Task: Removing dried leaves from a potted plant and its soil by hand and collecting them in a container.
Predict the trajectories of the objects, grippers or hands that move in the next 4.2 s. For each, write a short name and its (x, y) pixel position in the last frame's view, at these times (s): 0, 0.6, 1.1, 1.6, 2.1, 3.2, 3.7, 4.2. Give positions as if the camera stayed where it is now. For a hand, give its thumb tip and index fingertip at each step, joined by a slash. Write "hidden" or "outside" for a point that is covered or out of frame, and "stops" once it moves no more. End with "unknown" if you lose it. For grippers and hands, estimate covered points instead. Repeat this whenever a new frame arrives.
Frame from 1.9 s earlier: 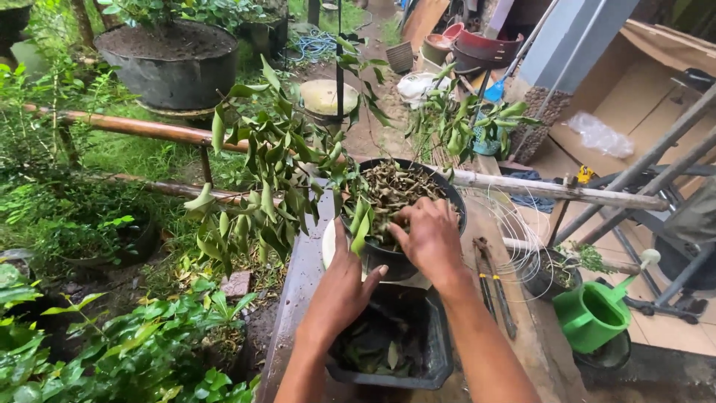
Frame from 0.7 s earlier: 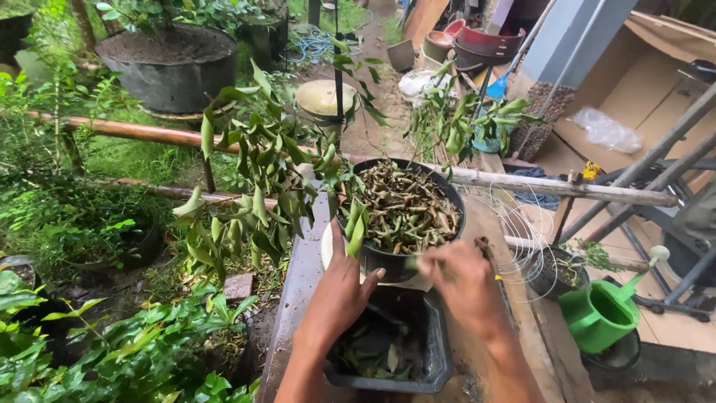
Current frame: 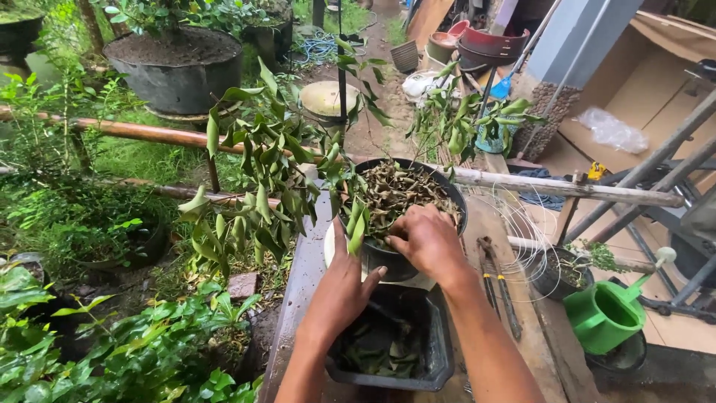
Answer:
small pale green leaf: (392, 237) (414, 238) hidden hidden hidden hidden hidden hidden
small green leaf: hidden hidden hidden (426, 221) (419, 270) hidden hidden hidden
narrow green leaf: hidden hidden hidden hidden hidden (406, 248) (402, 306) hidden
left hand: (386, 272)/(362, 215) (384, 275)/(358, 216) (384, 273)/(362, 219) (385, 272)/(363, 229) (386, 277)/(357, 227) (375, 258)/(362, 235) (370, 248)/(347, 222) (364, 245)/(347, 217)
right hand: (386, 247)/(392, 240) (419, 253)/(418, 237) (429, 251)/(426, 235) (425, 229)/(427, 218) (430, 272)/(432, 265) (407, 260)/(407, 237) (409, 304)/(403, 297) (374, 237)/(376, 194)

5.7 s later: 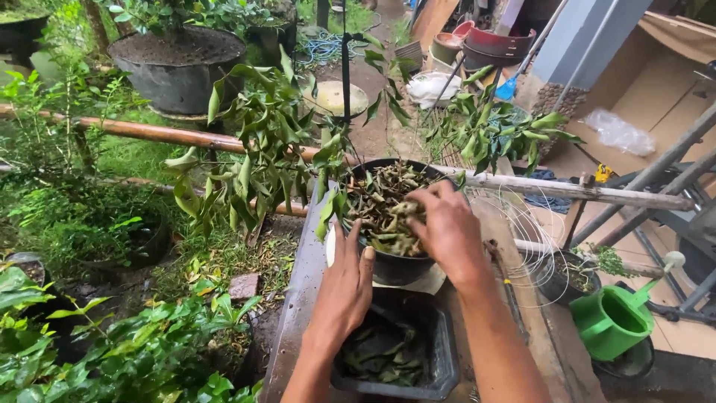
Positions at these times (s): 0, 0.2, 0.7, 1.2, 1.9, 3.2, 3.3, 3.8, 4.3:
left hand: (370, 248)/(359, 219) (367, 247)/(356, 218) (368, 249)/(356, 216) (371, 250)/(358, 218) (374, 253)/(362, 221) (386, 263)/(371, 228) (387, 265)/(371, 228) (388, 269)/(371, 230) (390, 267)/(371, 234)
right hand: (410, 225)/(408, 198) (384, 240)/(386, 198) (395, 244)/(401, 211) (405, 222)/(416, 187) (401, 224)/(395, 202) (439, 219)/(441, 200) (424, 244)/(424, 232) (424, 225)/(426, 225) (439, 231)/(443, 228)

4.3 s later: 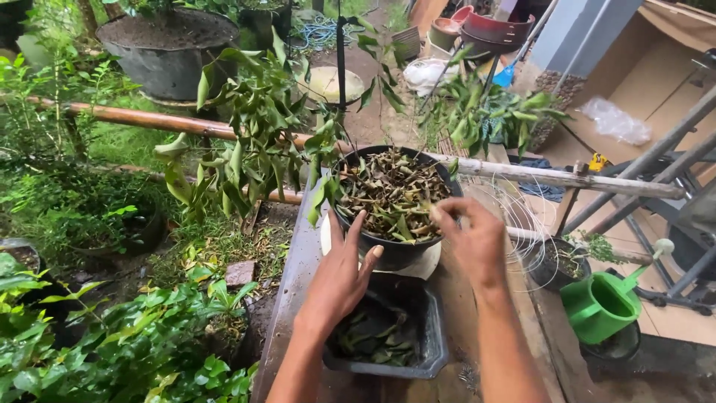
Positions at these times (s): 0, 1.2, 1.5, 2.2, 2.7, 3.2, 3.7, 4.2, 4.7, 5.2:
broad green leaf: hidden (421, 203) (406, 258) hidden hidden hidden hidden hidden hidden hidden
small curled leaf: hidden hidden hidden (401, 225) (411, 207) (392, 330) hidden hidden hidden hidden
light green leaf: hidden hidden hidden hidden hidden hidden (394, 223) (414, 210) (397, 333) hidden
right hand: (430, 214)/(434, 211) (419, 210)/(415, 203) (420, 260)/(421, 253) (401, 227)/(411, 232) (403, 215)/(410, 203) (391, 335)/(387, 323) (392, 224)/(398, 216) (416, 227)/(417, 216) (403, 326)/(397, 322) (407, 238)/(400, 217)

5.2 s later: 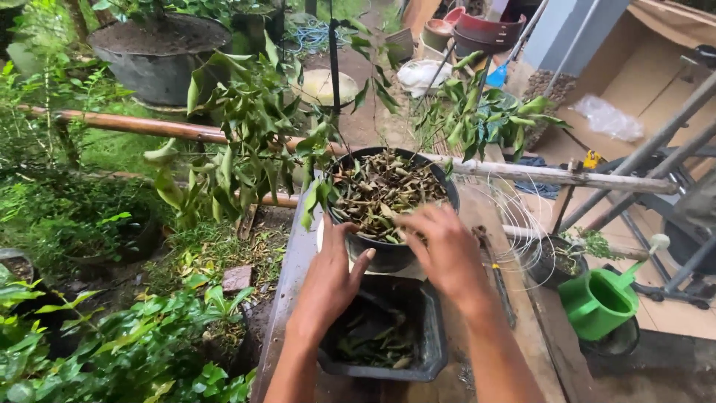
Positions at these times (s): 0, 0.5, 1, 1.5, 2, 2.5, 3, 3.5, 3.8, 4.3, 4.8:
small dark dried leaf: hidden (393, 208) (399, 280) hidden hidden hidden hidden hidden hidden hidden hidden
small tan dried leaf: hidden hidden hidden hidden (399, 209) (424, 208) (398, 296) hidden hidden hidden hidden
left hand: (374, 253)/(359, 232) (373, 253)/(360, 231) (372, 249)/(359, 234) (359, 238)/(341, 210) (364, 248)/(352, 226) (374, 255)/(362, 228) (370, 251)/(353, 220) (368, 248)/(348, 215) (370, 251)/(347, 216) (373, 251)/(352, 215) (374, 252)/(353, 213)
right hand: (403, 239)/(395, 218) (394, 213)/(394, 198) (400, 294)/(398, 277) (433, 230)/(428, 220) (400, 214)/(402, 201) (427, 210)/(426, 200) (396, 298)/(390, 284) (404, 233)/(412, 208) (379, 235)/(384, 184) (393, 190)/(392, 175) (396, 209)/(396, 190)

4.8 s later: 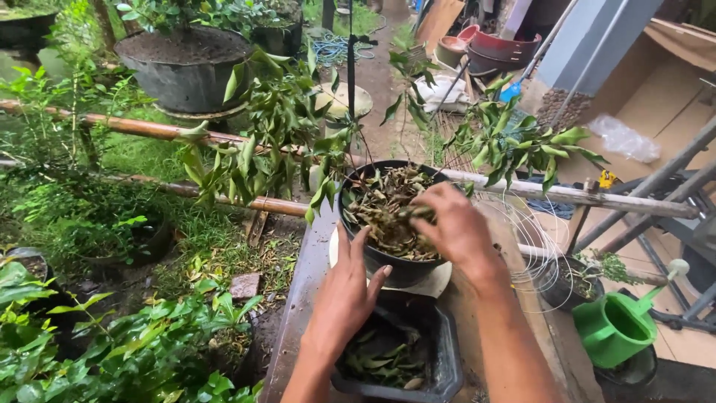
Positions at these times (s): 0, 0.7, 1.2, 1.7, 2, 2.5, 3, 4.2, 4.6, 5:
yellowish dried leaf: hidden hidden hidden hidden (413, 206) (426, 222) (446, 287) hidden hidden hidden
left hand: (390, 269)/(369, 228) (390, 269)/(367, 227) (390, 272)/(371, 229) (391, 273)/(374, 229) (390, 272)/(375, 230) (391, 276)/(375, 232) (391, 276)/(374, 232) (386, 274)/(365, 230) (369, 267)/(355, 226) (375, 266)/(358, 224)
right hand: (413, 225)/(413, 206) (413, 220)/(409, 193) (425, 237)/(413, 208) (402, 218)/(404, 208) (417, 206)/(418, 194) (429, 202)/(433, 198) (446, 290)/(442, 288) (436, 293)/(438, 292) (423, 247)/(427, 218) (414, 235)/(415, 221)

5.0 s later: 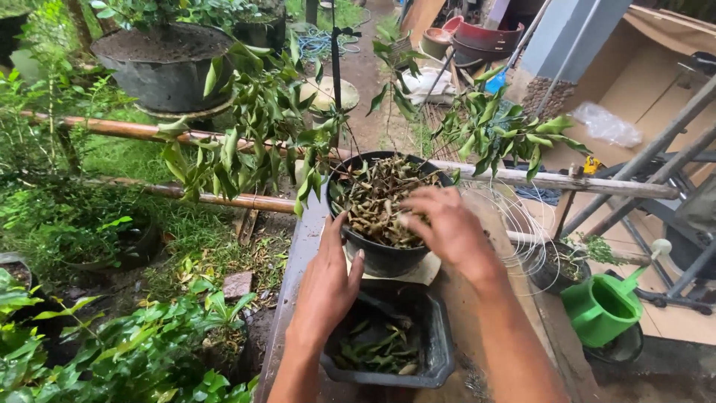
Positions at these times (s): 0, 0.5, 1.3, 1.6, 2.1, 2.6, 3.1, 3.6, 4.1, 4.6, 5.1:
curled green leaf sprig: hidden hidden hidden hidden (410, 215) (408, 202) (410, 242) (406, 300) hidden hidden hidden
left hand: (363, 255)/(344, 214) (360, 256)/(338, 213) (365, 255)/(345, 214) (368, 257)/(348, 215) (368, 258)/(352, 219) (371, 261)/(355, 223) (365, 259)/(353, 224) (358, 251)/(345, 229) (362, 252)/(350, 223) (328, 264)/(322, 213) (330, 264)/(319, 213)
right hand: (401, 222)/(401, 209) (393, 205)/(393, 191) (408, 178)/(406, 165) (411, 167)/(413, 155) (421, 210)/(425, 199) (409, 210)/(412, 194) (411, 247)/(405, 244) (405, 322)/(419, 314) (411, 267)/(412, 249) (440, 254)/(440, 238) (389, 253)/(387, 245)

